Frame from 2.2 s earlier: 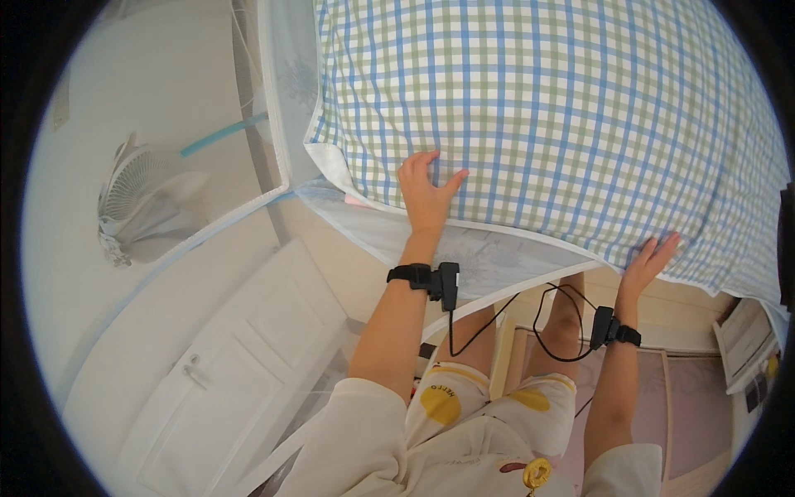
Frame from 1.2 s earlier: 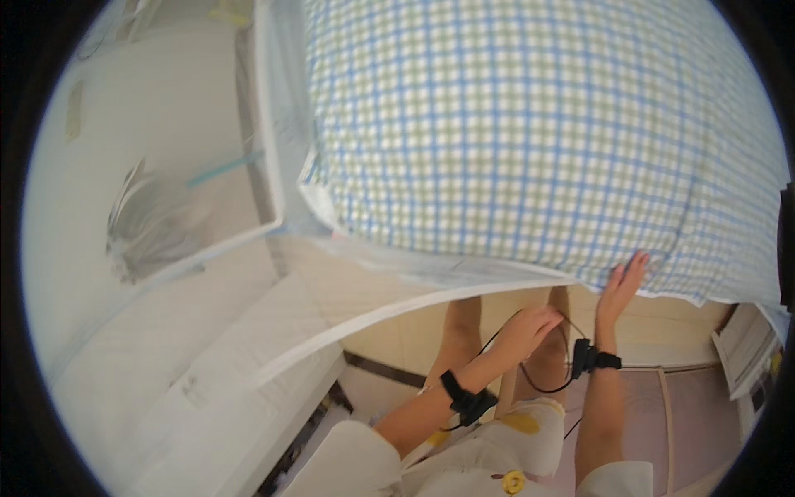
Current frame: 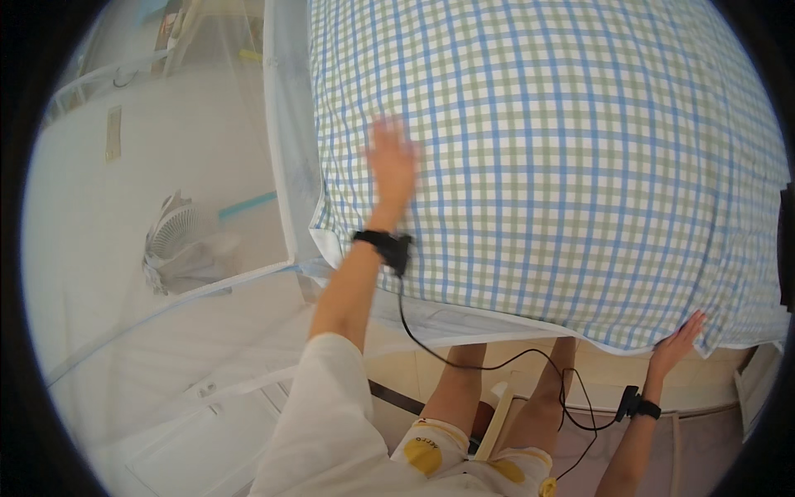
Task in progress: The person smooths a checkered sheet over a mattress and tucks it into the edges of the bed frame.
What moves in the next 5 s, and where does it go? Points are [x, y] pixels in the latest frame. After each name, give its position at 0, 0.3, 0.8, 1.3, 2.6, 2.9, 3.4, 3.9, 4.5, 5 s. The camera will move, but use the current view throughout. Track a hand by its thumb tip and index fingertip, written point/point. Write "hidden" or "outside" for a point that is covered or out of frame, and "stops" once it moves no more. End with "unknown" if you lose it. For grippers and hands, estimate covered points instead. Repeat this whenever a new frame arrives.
blue and green checkered sheet: [571, 112] [542, 60] [551, 11] outside [580, 77] [601, 72] [594, 68] [585, 67] [567, 77] [576, 84]
left hand: [458, 178]/[452, 150] [588, 373]/[615, 355] [359, 217]/[350, 212] [352, 229]/[346, 222] [343, 235]/[335, 227] [356, 229]/[346, 227] [429, 20]/outside [625, 374]/[643, 365] [649, 286]/[654, 275] outside
right hand: [678, 326]/[697, 310] [680, 331]/[699, 316] [685, 327]/[701, 313] [569, 145]/[581, 109] [492, 7]/outside [633, 414]/[638, 418] [651, 332]/[664, 328] [617, 400]/[638, 403] [574, 399]/[589, 396] [580, 397]/[582, 392]

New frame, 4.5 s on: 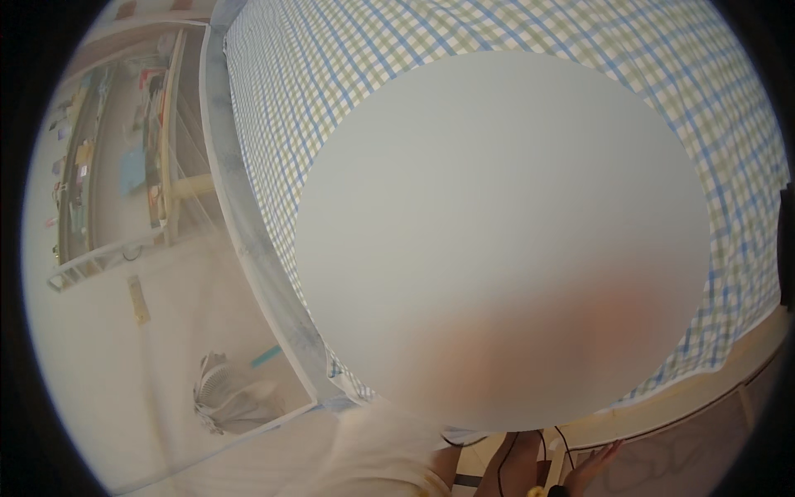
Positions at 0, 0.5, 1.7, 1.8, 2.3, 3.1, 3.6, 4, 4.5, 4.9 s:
blue and green checkered sheet: [491, 155] [503, 155] [540, 159] [540, 163] [557, 190] [573, 202] [568, 202] [555, 210] [555, 210] [510, 257]
left hand: [632, 329]/[638, 313] [433, 60]/[403, 41] [647, 316]/[649, 303] [636, 247]/[636, 225] [642, 467]/[648, 457] [697, 370]/[715, 347] [649, 448]/[661, 442] [632, 432]/[633, 426] [531, 315]/[534, 308] [405, 405]/[408, 404]
right hand: [595, 449]/[615, 440] [600, 446]/[608, 438] [595, 456]/[599, 450] [593, 457]/[598, 452] [577, 460]/[578, 449] [585, 459]/[586, 451] [577, 459]/[578, 451] [576, 454]/[577, 447] [580, 414]/[574, 400] [584, 402]/[587, 400]

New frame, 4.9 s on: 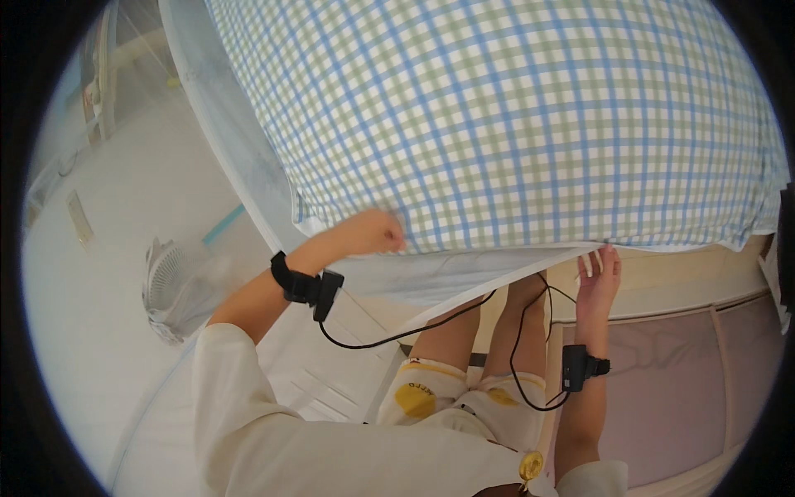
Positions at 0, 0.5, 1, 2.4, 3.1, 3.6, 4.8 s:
blue and green checkered sheet: [509, 81] [505, 95] [497, 96] [484, 72] [484, 71] [475, 3] outside
left hand: [392, 245]/[395, 244] [381, 259]/[385, 251] [371, 266]/[376, 261] [367, 211]/[357, 200] [363, 207]/[357, 206] [321, 167]/[320, 165] [662, 194]/[677, 167]
right hand: [610, 243]/[607, 243] [573, 244]/[577, 233] [552, 256]/[549, 250] [536, 255]/[538, 250] stops

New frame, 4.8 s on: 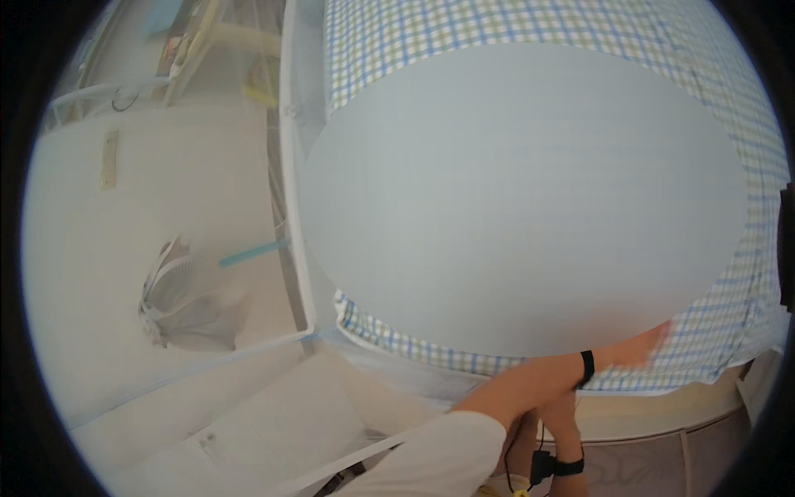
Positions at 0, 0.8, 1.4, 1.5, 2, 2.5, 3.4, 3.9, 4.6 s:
blue and green checkered sheet: [559, 143] [565, 133] [633, 158] [619, 158] [634, 179] [593, 161] [502, 245] [502, 236] [501, 247]
left hand: [644, 347]/[662, 324] [647, 405]/[648, 393] [576, 65]/[554, 37] [651, 186]/[660, 159] [659, 251]/[674, 217] [666, 388]/[681, 364] [357, 356]/[356, 353] [367, 355]/[368, 354] [386, 329]/[383, 320]
right hand: [525, 390]/[528, 386] [501, 388]/[504, 387] [511, 385]/[509, 390] [508, 386]/[508, 391] [507, 386]/[509, 392] [509, 386]/[509, 396] [489, 367]/[491, 367] [439, 333]/[437, 316] [594, 386]/[617, 372]

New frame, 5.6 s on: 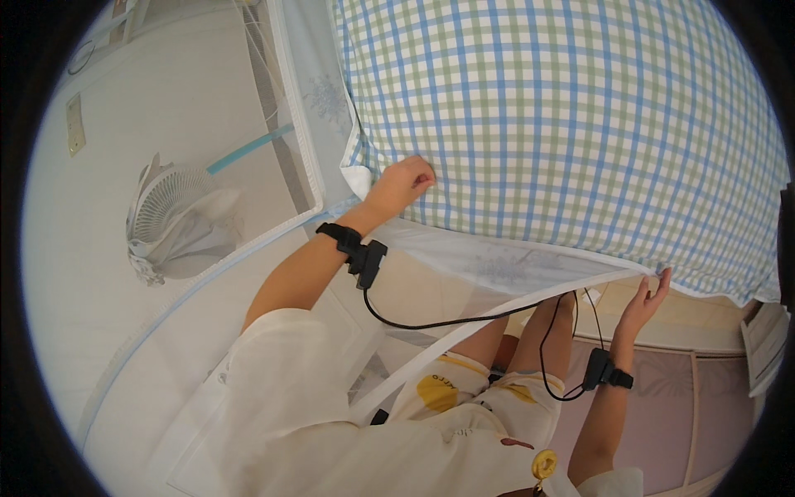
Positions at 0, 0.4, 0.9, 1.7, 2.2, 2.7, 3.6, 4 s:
blue and green checkered sheet: [571, 99] [618, 67] [674, 72] [640, 20] [756, 128] [702, 91] [728, 93] hidden
left hand: [426, 178]/[425, 175] [479, 204]/[476, 197] [470, 141]/[474, 111] outside [698, 289]/[712, 271] [716, 275]/[727, 258] [660, 361]/[662, 348] [720, 432]/[718, 411]
right hand: [649, 279]/[668, 269] [644, 277]/[662, 267] [559, 110]/[550, 77] [646, 316]/[649, 313] [613, 336]/[613, 333] [594, 332]/[592, 327] [574, 322]/[571, 316] [554, 303]/[546, 294]

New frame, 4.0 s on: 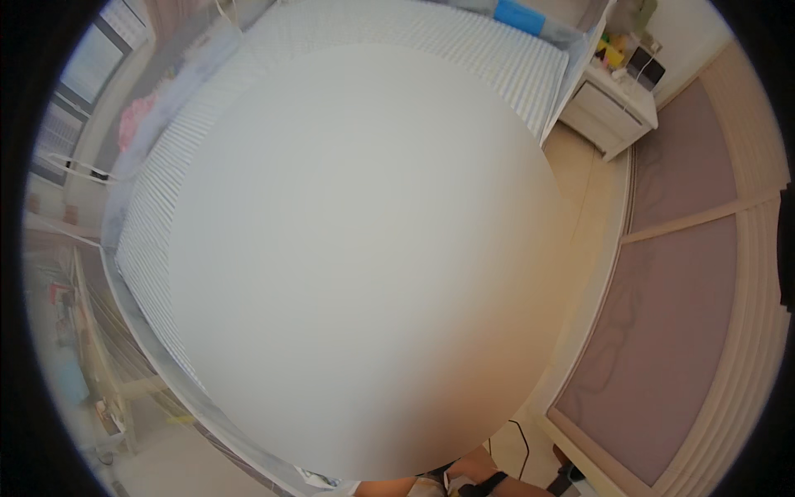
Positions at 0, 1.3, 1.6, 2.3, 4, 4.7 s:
blue and green checkered sheet: [335, 199] [408, 120] [407, 141] [413, 121] [387, 119] [388, 130]
left hand: [510, 362]/[515, 352] [484, 118]/[491, 124] [494, 125]/[497, 131] [541, 131]/[540, 135] [503, 92]/[493, 87] [516, 69]/[505, 61]
right hand: [440, 446]/[441, 446] [526, 58]/[521, 62] [533, 57]/[535, 57] [550, 65]/[551, 67] [485, 40]/[479, 34] [473, 15]/[475, 14]

